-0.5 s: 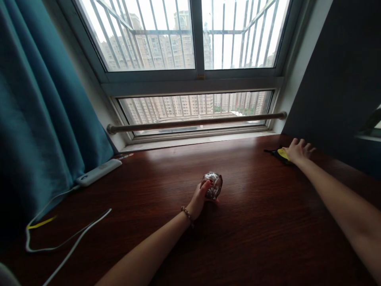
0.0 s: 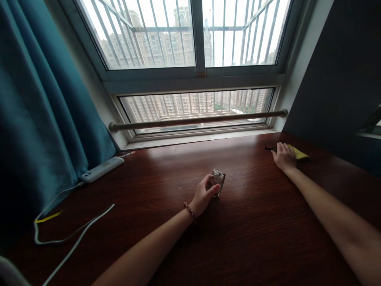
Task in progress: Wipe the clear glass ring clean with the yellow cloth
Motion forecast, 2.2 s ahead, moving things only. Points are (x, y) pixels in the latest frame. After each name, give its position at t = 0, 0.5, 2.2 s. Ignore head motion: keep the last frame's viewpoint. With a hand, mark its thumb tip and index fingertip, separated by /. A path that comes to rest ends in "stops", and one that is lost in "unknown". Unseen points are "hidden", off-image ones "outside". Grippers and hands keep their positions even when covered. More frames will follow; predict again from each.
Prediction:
left hand: (220, 184)/(218, 180) (230, 200)/(217, 175) (243, 218)/(242, 192)
right hand: (270, 151)/(274, 144) (222, 198)/(226, 175) unknown

